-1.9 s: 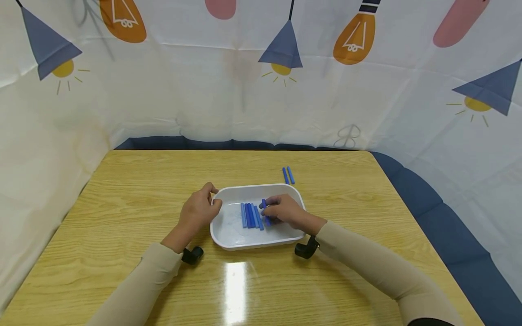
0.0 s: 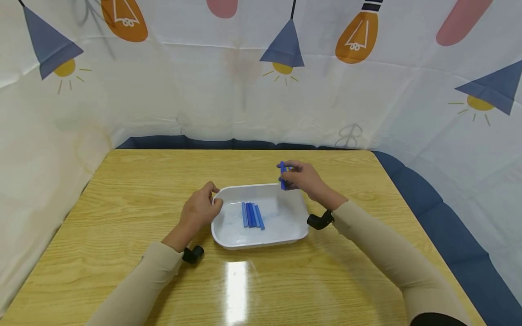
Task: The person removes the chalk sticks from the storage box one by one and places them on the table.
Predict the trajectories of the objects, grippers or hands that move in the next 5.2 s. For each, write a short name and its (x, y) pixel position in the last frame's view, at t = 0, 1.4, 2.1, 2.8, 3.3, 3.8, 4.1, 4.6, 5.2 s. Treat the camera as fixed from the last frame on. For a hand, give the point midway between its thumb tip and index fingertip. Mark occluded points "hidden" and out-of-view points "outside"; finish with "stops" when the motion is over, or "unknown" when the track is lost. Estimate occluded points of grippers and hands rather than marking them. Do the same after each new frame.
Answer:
dark blue chalk stick: (283, 176) (295, 165) (297, 171) stops
right hand: (281, 171) (297, 162) (297, 168) (298, 171) (298, 171) (301, 166) (302, 164) (303, 162) (293, 165)

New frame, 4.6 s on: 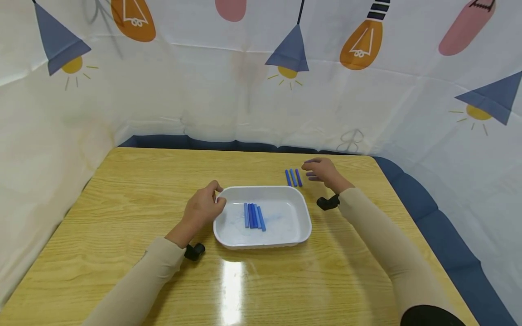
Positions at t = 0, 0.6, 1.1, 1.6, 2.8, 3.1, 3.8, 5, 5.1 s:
right hand: (306, 165) (296, 167) (286, 173) (274, 192) (261, 215) stops

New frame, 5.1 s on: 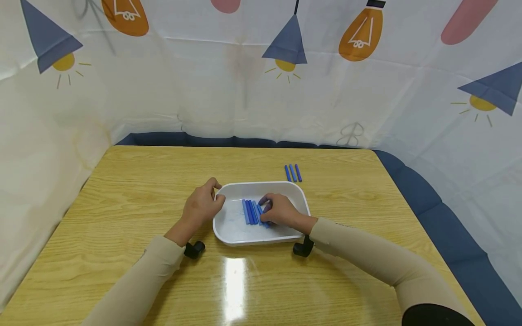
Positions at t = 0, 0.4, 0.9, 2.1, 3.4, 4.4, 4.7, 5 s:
blue chalk stick: (264, 216) (265, 216) (265, 215) (274, 201) (288, 169) (302, 156) stops
right hand: (261, 215) (261, 216) (261, 214) (269, 197) (285, 162) (302, 148) stops

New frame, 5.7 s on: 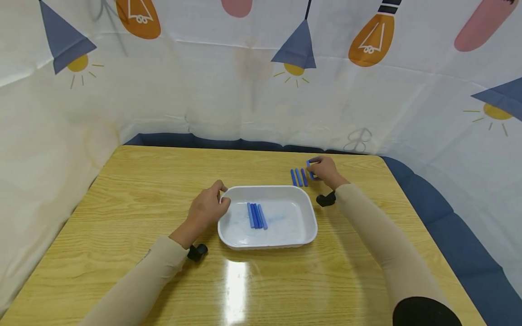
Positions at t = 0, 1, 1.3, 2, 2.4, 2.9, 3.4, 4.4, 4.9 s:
right hand: (311, 165) (309, 172) (309, 172) (309, 163) (306, 162) (300, 164) (287, 170) (265, 206) (263, 213)

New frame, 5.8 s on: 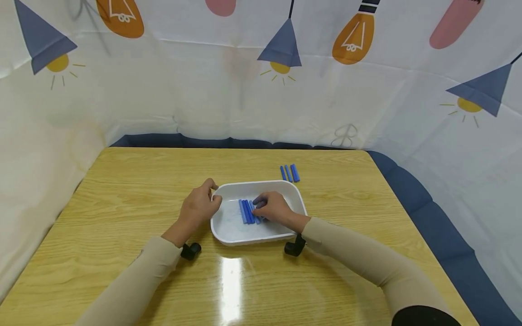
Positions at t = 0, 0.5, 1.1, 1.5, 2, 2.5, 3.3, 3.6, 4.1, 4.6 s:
light blue chalk stick: (255, 212) (255, 212) (255, 213) (254, 212) (256, 209) (256, 207) (265, 192) (268, 185) (276, 175) (289, 165)
right hand: (253, 211) (253, 211) (254, 214) (253, 213) (253, 208) (253, 206) (260, 188) (264, 180) (272, 170) (286, 160)

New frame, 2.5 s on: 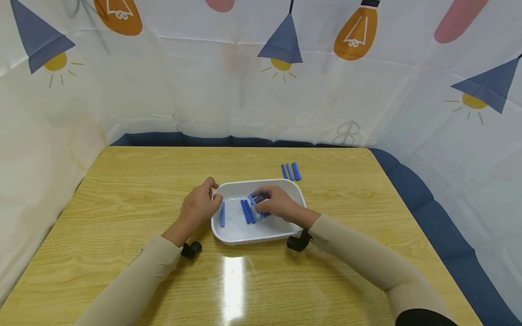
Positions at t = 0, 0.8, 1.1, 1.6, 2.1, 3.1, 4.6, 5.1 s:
light blue chalk stick: (256, 206) (265, 192) (268, 184) (276, 174) (289, 164) (303, 167) (300, 170) (300, 171)
right hand: (253, 205) (260, 187) (264, 180) (273, 168) (287, 159) (302, 163) (301, 164) (299, 157)

